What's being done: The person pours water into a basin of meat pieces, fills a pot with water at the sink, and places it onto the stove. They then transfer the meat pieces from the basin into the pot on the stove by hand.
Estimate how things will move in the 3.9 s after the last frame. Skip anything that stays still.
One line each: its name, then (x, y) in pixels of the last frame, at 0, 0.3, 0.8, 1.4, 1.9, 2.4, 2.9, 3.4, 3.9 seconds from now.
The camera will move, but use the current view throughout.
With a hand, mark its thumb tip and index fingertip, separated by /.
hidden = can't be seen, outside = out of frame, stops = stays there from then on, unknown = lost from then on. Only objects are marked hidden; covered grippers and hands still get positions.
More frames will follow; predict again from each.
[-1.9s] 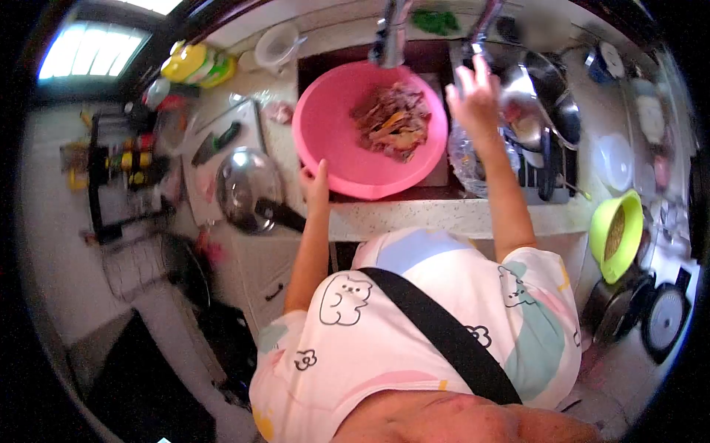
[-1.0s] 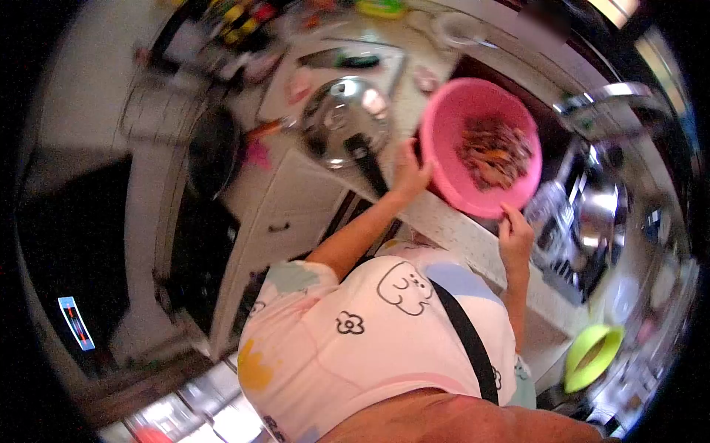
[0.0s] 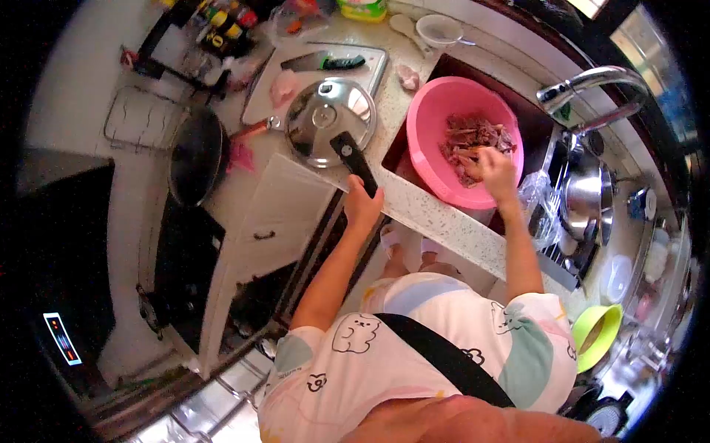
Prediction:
left hand: (382, 188)/(361, 183) (381, 190)/(364, 182) (384, 191)/(374, 172) (436, 168)/(430, 154) (594, 238)/(585, 250) (597, 239)/(591, 250) (593, 245)/(586, 258) stops
right hand: (483, 155)/(480, 153) (517, 173)/(515, 164) (510, 203)/(513, 200) (541, 236)/(543, 229) (627, 232)/(622, 231) (615, 188)/(617, 193) (616, 191)/(617, 197) (632, 220)/(629, 221) (621, 248)/(617, 248)

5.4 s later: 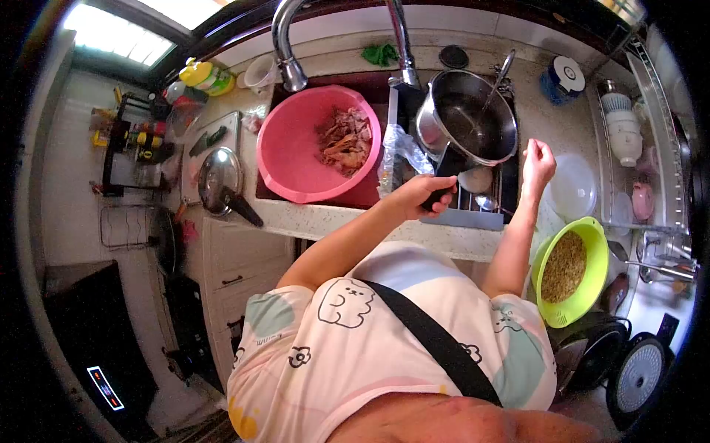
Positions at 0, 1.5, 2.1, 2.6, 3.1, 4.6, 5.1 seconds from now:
white bowl: (627, 148) (639, 159) (560, 290) (456, 414) (487, 430) hidden hidden
small pale pink square container: (521, 397) (521, 397) (521, 397) (521, 397) (521, 397) (285, 303) (118, 223)
left hand: (453, 177)/(452, 191) (400, 179)/(417, 196) (424, 268)/(430, 264) (458, 394)/(459, 385) (490, 429)/(495, 415) (279, 321)/(277, 313) (125, 227)/(127, 228)
right hand: (531, 139)/(531, 141) (624, 139)/(640, 175) (564, 311)/(565, 276) (447, 426)/(466, 398) (484, 435)/(489, 430) (359, 340)/(360, 340) (250, 215)/(257, 221)

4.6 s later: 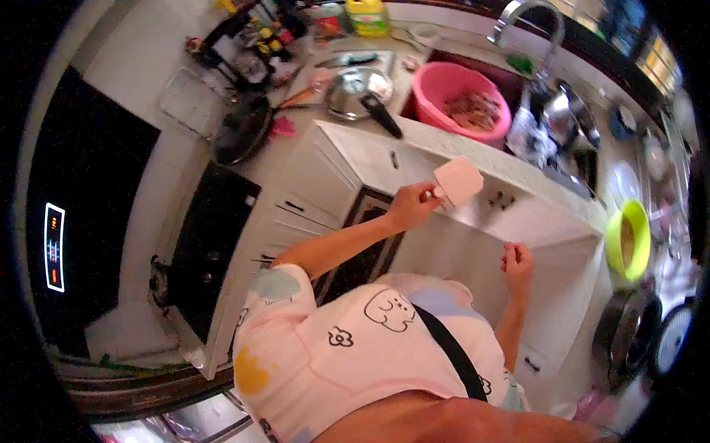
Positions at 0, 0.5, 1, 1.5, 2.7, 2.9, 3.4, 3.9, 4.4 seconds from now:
small pale pink square container: (457, 182) (244, 51) (206, 28) (214, 35) hidden hidden hidden hidden hidden
left hand: (441, 201)/(437, 196) (248, 62)/(246, 67) (211, 31)/(211, 36) (214, 35)/(213, 35) (548, 173)/(545, 177) (550, 177)/(547, 181) (526, 137)/(524, 142) (360, 175)/(366, 178) (217, 272)/(222, 276)
right hand: (512, 243)/(507, 248) (436, 102)/(437, 110) (388, 61)/(391, 66) (371, 62)/(376, 66) (547, 281)/(541, 282) (552, 279)/(546, 280) (567, 177)/(563, 165) (482, 169)/(477, 171) (362, 179)/(360, 178)

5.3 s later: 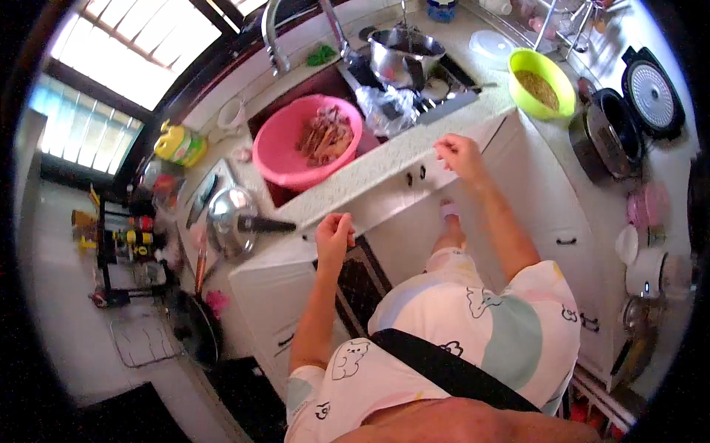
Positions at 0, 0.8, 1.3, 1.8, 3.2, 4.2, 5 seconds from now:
left hand: (347, 215)/(350, 221) (425, 64)/(426, 70) (421, 61)/(430, 68) (418, 61)/(429, 66) (418, 60)/(430, 69) (420, 55)/(432, 67) (435, 64)/(433, 68)
right hand: (439, 147)/(437, 147) (429, 21)/(429, 25) (411, 31)/(409, 26) (416, 33)/(415, 27) (411, 24)/(411, 25) (413, 24)/(412, 25) unknown

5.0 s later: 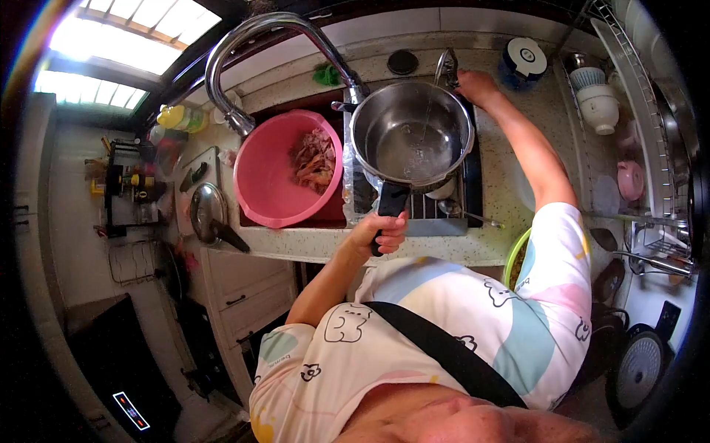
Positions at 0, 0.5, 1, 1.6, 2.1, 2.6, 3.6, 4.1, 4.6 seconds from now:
steel pot with black handle: (410, 134) (415, 144) (415, 144) (414, 143) (414, 143) (414, 143) (414, 142) (384, 161) (200, 305)
left hand: (401, 221)/(398, 221) (402, 232)/(402, 231) (403, 228)/(402, 231) (401, 222)/(400, 229) (400, 221)/(401, 229) (400, 221)/(402, 229) (399, 218)/(402, 228) (372, 259)/(372, 255) (240, 374)/(244, 367)

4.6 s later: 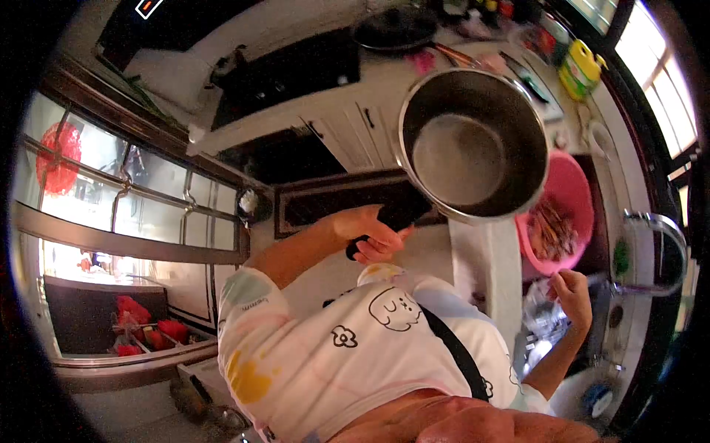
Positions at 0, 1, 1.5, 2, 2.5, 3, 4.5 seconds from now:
steel pot with black handle: (473, 144) (302, 28) stops
black wok with glass lid and wooden handle: (395, 29) (395, 29) (395, 29) (414, 46) (390, 29) stops
left hand: (396, 247)/(399, 240) (298, 48)/(297, 49) (290, 45)/(304, 48) (276, 100)/(269, 99) (281, 93)/(281, 79) (286, 89)/(284, 84) (284, 94)/(280, 86)
right hand: (555, 276)/(552, 287) (376, 49)/(383, 52) (400, 38)/(405, 36) (464, 55)/(465, 42) (418, 40)/(419, 27) (411, 83)/(417, 76) (408, 97)/(413, 93)

